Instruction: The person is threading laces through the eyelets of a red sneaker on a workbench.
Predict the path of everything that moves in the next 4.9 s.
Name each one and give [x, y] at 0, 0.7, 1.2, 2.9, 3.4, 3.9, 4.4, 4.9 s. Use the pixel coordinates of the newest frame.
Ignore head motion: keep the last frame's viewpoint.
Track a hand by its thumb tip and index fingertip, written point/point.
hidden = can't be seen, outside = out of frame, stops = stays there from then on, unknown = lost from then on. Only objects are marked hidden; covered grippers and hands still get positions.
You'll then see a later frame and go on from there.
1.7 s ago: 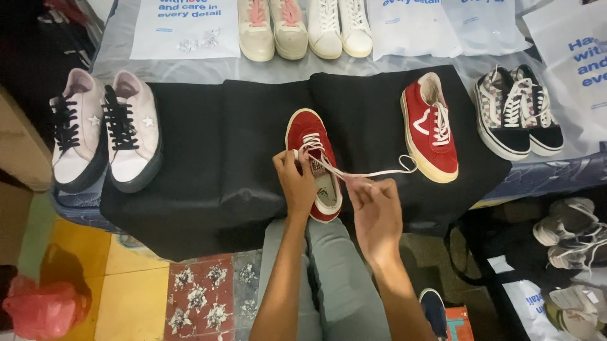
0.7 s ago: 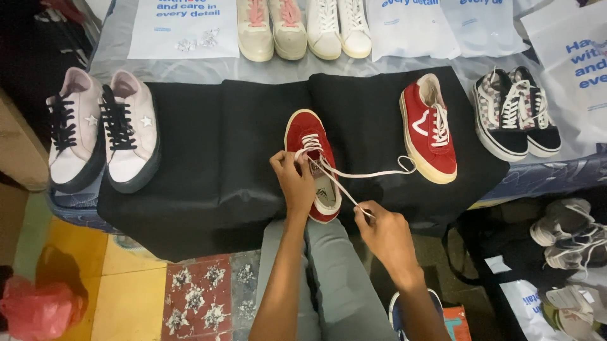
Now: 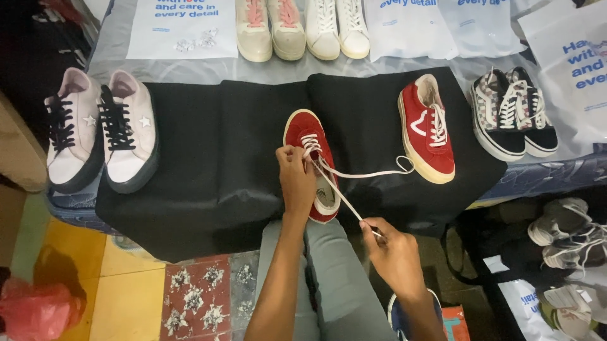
white shoelace: [330, 180] [324, 186] [321, 189] [322, 193] [322, 197] [322, 190] [322, 163] [327, 161]
left hand: [308, 160]/[309, 156] [308, 159]/[307, 148] [311, 160]/[304, 146] [310, 160]/[304, 147] [307, 162]/[305, 151] [314, 176]/[305, 164] stops
right hand: [364, 230]/[363, 228] [360, 259]/[356, 254] [351, 265]/[347, 269] [363, 307]/[358, 314] unknown

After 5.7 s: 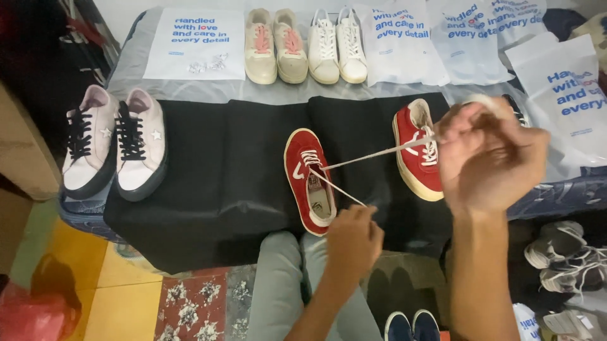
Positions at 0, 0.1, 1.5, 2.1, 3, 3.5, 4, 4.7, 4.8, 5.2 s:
white shoelace: [323, 169] [324, 168] [309, 169] [307, 168] [304, 166] [305, 166] [302, 167] [288, 169] [285, 169] [276, 171]
left hand: [375, 224]/[375, 208] [385, 229]/[385, 213] [300, 178]/[298, 174] [299, 176]/[300, 169] [301, 178]/[299, 170] [295, 174]/[299, 170] [289, 171]/[293, 170] [230, 169]/[232, 169] [225, 170]/[225, 171] [202, 174]/[201, 175]
right hand: [511, 120]/[472, 115] [530, 118]/[482, 113] [312, 179]/[311, 176] [308, 179]/[308, 182] [304, 177]/[304, 174] [307, 174]/[307, 171] [310, 171]/[307, 167] [311, 173]/[311, 171] stops

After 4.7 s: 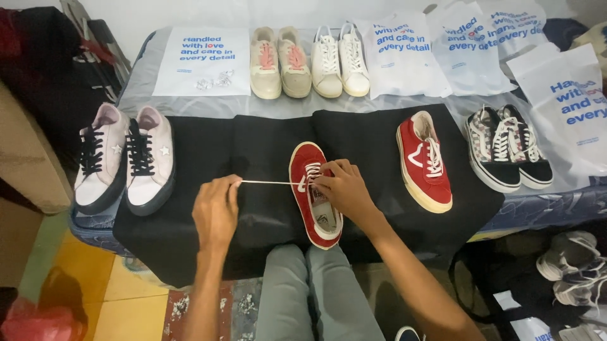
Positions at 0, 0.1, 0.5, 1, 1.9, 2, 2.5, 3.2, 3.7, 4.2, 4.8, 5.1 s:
white shoelace: [294, 183] [291, 183] [282, 185] [269, 187] [256, 192] [254, 193] [248, 199] [240, 205] [242, 206] [285, 209] [320, 185] [330, 193]
left hand: [237, 184]/[239, 183] [232, 185]/[232, 185] [209, 188]/[209, 190] [177, 196]/[176, 198] [147, 215]/[150, 210] [144, 216]/[142, 211] [131, 228]/[129, 224] [111, 242]/[109, 239] [122, 246]/[120, 246] [122, 279]/[121, 284] [323, 200]/[333, 190] [329, 195]/[333, 195]
right hand: [316, 186]/[316, 184] [316, 186]/[316, 184] [316, 186]/[317, 184] [315, 185]/[316, 184] [318, 187]/[318, 183] [317, 188]/[318, 182] [316, 188]/[317, 182] [317, 186]/[316, 181] [317, 185]/[316, 181] [322, 191]/[324, 176] [338, 200]/[339, 203] [344, 199]/[343, 202]

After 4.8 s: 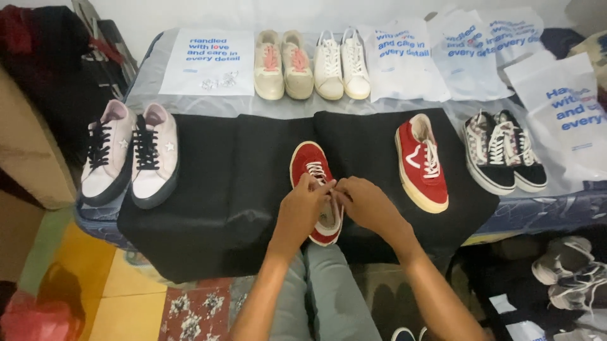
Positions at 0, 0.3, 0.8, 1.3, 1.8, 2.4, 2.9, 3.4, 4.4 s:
white shoelace: [321, 180] [331, 187] [340, 183] [351, 192] [324, 188] [321, 182] [304, 186] [305, 187] [317, 179]
left hand: [323, 194]/[333, 184] [330, 189]/[333, 190] [318, 184]/[317, 180] [325, 193]/[326, 184] [360, 197]/[369, 193] [330, 199]/[335, 207] [291, 195]/[298, 194] [304, 172]/[307, 171] [317, 183]/[321, 183]
right hand: [338, 195]/[339, 198] [344, 192]/[343, 196] [396, 195]/[390, 197] [428, 209]/[413, 210] [370, 207]/[364, 205] [342, 196]/[337, 194] [350, 162]/[344, 160] [325, 187]/[324, 178] [332, 185]/[324, 178]

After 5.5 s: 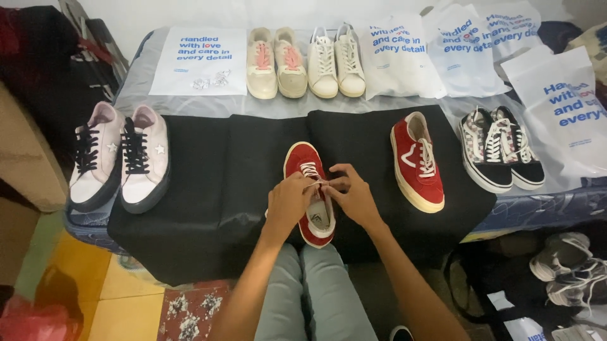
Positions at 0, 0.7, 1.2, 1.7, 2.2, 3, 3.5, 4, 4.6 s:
white shoelace: [312, 178] [314, 178] [314, 177] [312, 176] [315, 177] [352, 167] [360, 166] [329, 182] [320, 172]
left hand: [316, 186]/[315, 188] [317, 187]/[319, 187] [319, 185]/[320, 181] [321, 184]/[319, 183] [323, 190]/[319, 184] [316, 196]/[315, 184] [316, 196]/[315, 179] [311, 191]/[299, 190] [305, 174]/[305, 171]
right hand: [326, 189]/[329, 170] [326, 189]/[330, 171] [327, 189]/[329, 172] [325, 190]/[324, 176] [328, 181]/[324, 179] [467, 116]/[469, 115] [493, 113]/[490, 115] [349, 180]/[345, 187] [327, 163]/[317, 168]

